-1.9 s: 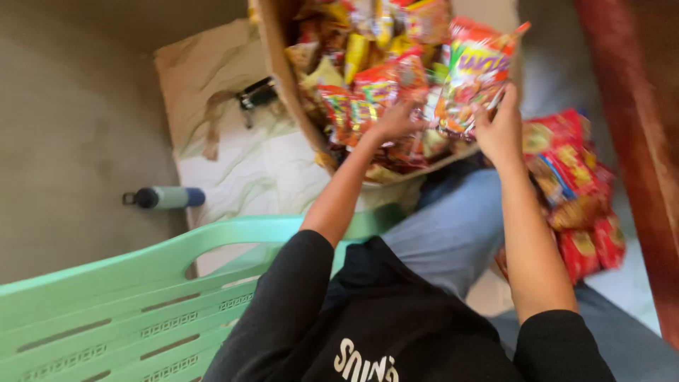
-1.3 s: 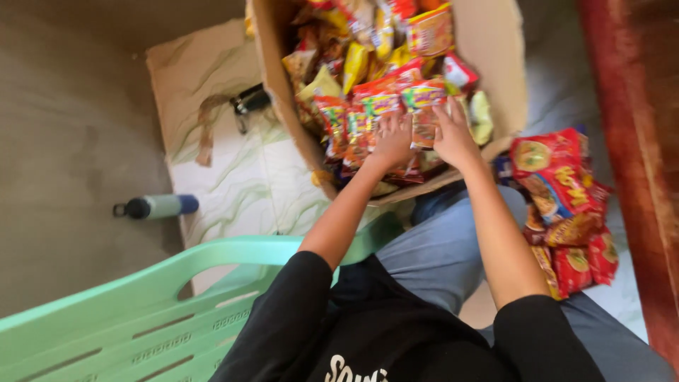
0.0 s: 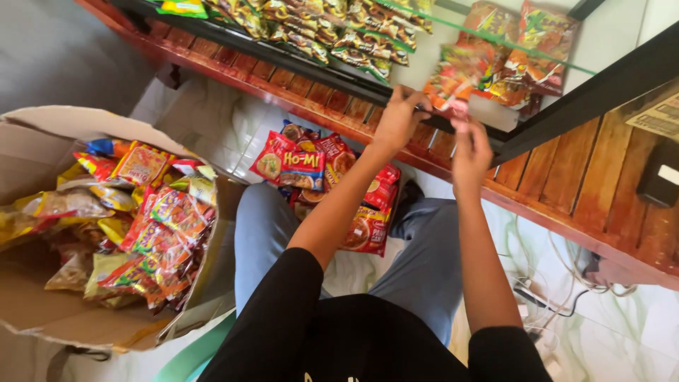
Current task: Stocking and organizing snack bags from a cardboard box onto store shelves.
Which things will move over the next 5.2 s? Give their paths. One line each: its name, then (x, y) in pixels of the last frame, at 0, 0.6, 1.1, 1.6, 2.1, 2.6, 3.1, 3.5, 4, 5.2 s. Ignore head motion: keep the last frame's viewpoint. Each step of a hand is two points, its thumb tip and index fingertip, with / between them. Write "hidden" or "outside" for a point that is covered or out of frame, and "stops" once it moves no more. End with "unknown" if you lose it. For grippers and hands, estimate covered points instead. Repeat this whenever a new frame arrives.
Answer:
orange Sakto corn chips bag: (454, 80) (417, 149) (404, 164) (386, 140) (246, 134) (196, 195) (186, 202) stops
orange Sakto corn chips bag: (503, 83) (503, 83) (503, 83) (503, 83) (503, 83) (503, 83) (503, 83) (503, 83) (501, 93) (195, 194)
left hand: (426, 116)/(427, 105) (367, 194)/(353, 187) (361, 181)/(364, 167) (338, 168)/(349, 162) (221, 201)/(226, 190) (234, 246)/(225, 233) (234, 188)/(219, 166) (441, 131)/(452, 102) (460, 123)/(461, 125) (220, 222)/(206, 216)
right hand: (461, 127)/(456, 121) (417, 156)/(418, 142) (444, 146)/(438, 140) (404, 154)/(398, 145) (256, 133)/(258, 127) (199, 218)/(186, 198) (236, 191)/(207, 169) (453, 122)/(455, 88) (473, 146)/(496, 116) (214, 186)/(213, 160)

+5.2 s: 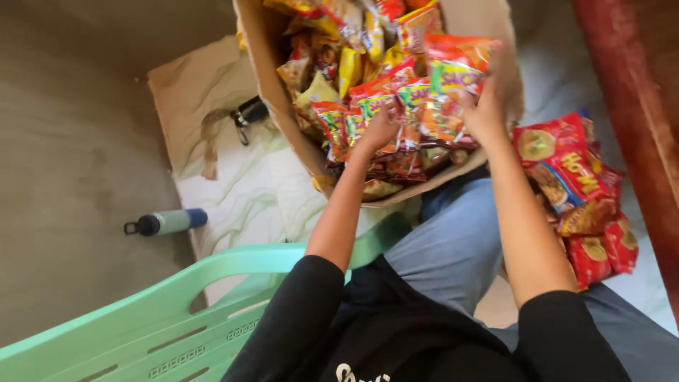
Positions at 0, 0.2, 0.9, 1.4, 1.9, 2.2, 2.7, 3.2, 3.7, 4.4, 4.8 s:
orange Sakto corn chips bag: (456, 89) (459, 81) (455, 107) stops
orange Sakto corn chips bag: outside outside outside outside outside outside (424, 94) (381, 108) (380, 115) stops
left hand: (401, 120)/(393, 104) (412, 131)/(413, 110) outside outside outside outside (371, 126)/(355, 114) (368, 157)/(373, 132) outside outside outside
right hand: (463, 94)/(487, 67) (432, 110)/(452, 71) outside outside outside outside (444, 115)/(463, 91) (394, 152)/(383, 129) outside outside outside

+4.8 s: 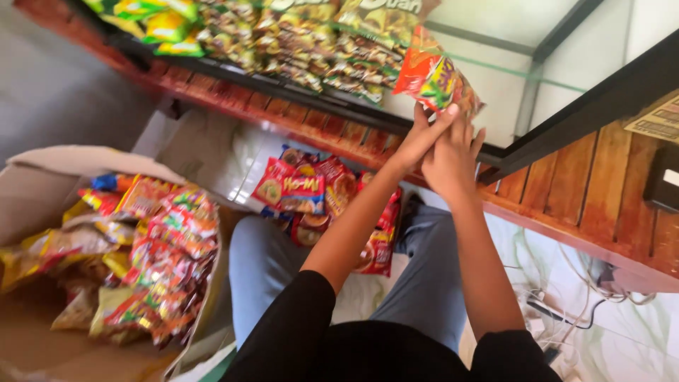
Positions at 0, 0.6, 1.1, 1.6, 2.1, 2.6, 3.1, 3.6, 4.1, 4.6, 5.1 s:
orange Sakto corn chips bag: (191, 209) (191, 209) (191, 209) (191, 209) (191, 209) (191, 209) (191, 209) (191, 209) (191, 209) (191, 209) (196, 241)
orange Sakto corn chips bag: (436, 79) (233, 199) (157, 279) (154, 290) stops
brown Mang Juan chicharron bag: (384, 16) (384, 16) (384, 16) (384, 16) (384, 16) (438, 82) (495, 120) (317, 181) (131, 325) (118, 368) (129, 361)
left hand: (451, 108)/(433, 94) (245, 197)/(252, 184) (194, 316)/(178, 306) (178, 286)/(151, 268) (361, 145)/(346, 119) (385, 144)/(365, 115) (408, 150)/(405, 127) (316, 199)/(292, 156) (138, 344)/(134, 334) (134, 369)/(131, 355) (155, 364)/(151, 345)
right hand: (431, 145)/(445, 109) (253, 234)/(256, 200) (176, 278)/(159, 252) (172, 278)/(141, 266) (387, 131)/(397, 103) (429, 118)/(451, 81) (492, 147)/(507, 137) (343, 181)/(372, 143) (158, 293)/(141, 276) (192, 283)/(155, 270) (183, 265)/(157, 246)

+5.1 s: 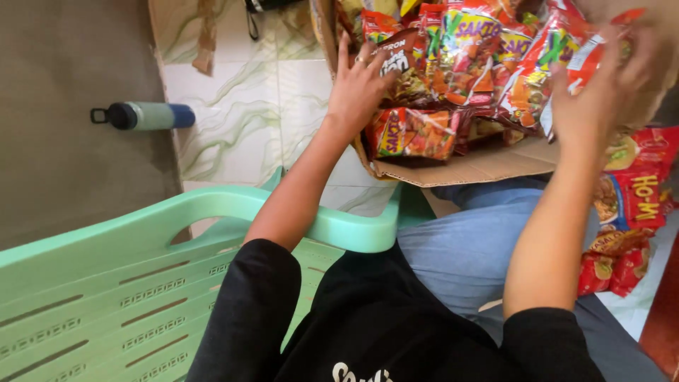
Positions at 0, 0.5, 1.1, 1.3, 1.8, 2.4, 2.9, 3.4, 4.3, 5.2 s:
brown Mang Juan chicharron bag: (401, 70) (393, 97) stops
green Mang Juan chicharron bag: outside outside outside outside outside outside (447, 82) (459, 93) stops
left hand: (377, 89)/(398, 70) (387, 152)/(409, 148) outside outside outside (659, 176)/(659, 137) (409, 136)/(408, 96) (521, 104)/(548, 66) outside outside
right hand: (556, 73)/(615, 27) (473, 152)/(457, 137) outside outside outside outside (457, 98)/(474, 58) (576, 136)/(621, 91) outside outside

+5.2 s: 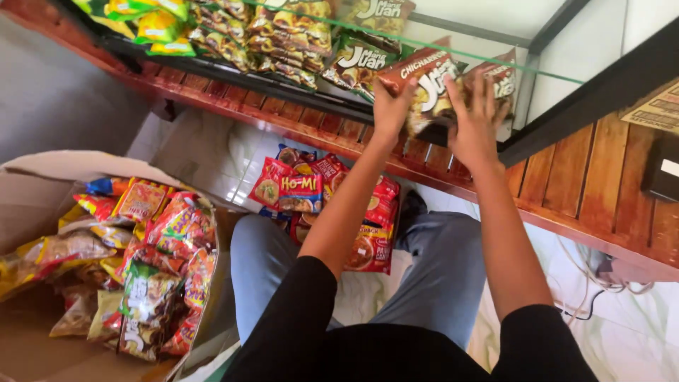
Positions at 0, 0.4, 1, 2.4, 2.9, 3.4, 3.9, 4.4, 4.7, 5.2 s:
green Mang Juan chicharron bag: (149, 295) (149, 295) (179, 285) (181, 233) (195, 231) (195, 256) stops
brown Mang Juan chicharron bag: (426, 85) (343, 114) (185, 251) (165, 370) (165, 370) (165, 370) (165, 370) (165, 370) (165, 370) (227, 331)
brown Mang Juan chicharron bag: (493, 85) (493, 85) (493, 85) (493, 85) (493, 85) (493, 85) (512, 136) (329, 210) (183, 303) (171, 326)
left hand: (413, 78)/(393, 73) (328, 100)/(319, 85) (232, 277)/(198, 260) (192, 287)/(159, 270) (244, 291)/(243, 269) (418, 173)/(427, 148) (502, 148)/(481, 118) (330, 182)/(338, 168) (193, 269)/(199, 252) (245, 344)/(240, 335)
right hand: (457, 124)/(449, 78) (388, 106)/(399, 76) (212, 222)/(200, 195) (205, 227)/(199, 200) (200, 241)/(189, 228) (429, 138)/(418, 112) (458, 173)/(485, 140) (371, 194)/(390, 152) (217, 269)/(209, 221) (199, 297)/(184, 266)

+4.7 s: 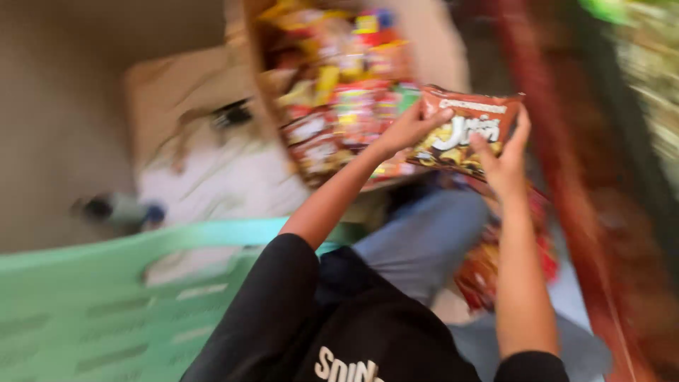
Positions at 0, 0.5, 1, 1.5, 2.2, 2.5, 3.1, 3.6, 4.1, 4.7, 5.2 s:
brown Mang Juan chicharron bag: (320, 157) (346, 167) hidden hidden (320, 166) stops
brown Mang Juan chicharron bag: (467, 132) (374, 126) (321, 139) (319, 127) (319, 127) (319, 127) (319, 127) (301, 127) (291, 124) (326, 144) (326, 144)
brown Mang Juan chicharron bag: hidden hidden hidden hidden outside outside (582, 157) (375, 115) (335, 114) (360, 128) (360, 128)
left hand: (448, 115)/(443, 108) (343, 188)/(342, 178) (346, 187)/(346, 178) (458, 132)/(468, 120) (633, 240)/(670, 224) (629, 233)/(657, 215) (559, 152)/(555, 131) (337, 160)/(332, 130) (323, 169)/(321, 142) (554, 218)/(591, 204) (601, 276)/(613, 256)
right hand: (474, 137)/(519, 103) (382, 130)/(407, 101) (318, 152)/(316, 131) (484, 126)/(483, 107) outside outside (576, 192)/(607, 177) (391, 122)/(397, 93) (329, 135)/(327, 114) (608, 232)/(624, 215) (614, 291)/(656, 280)

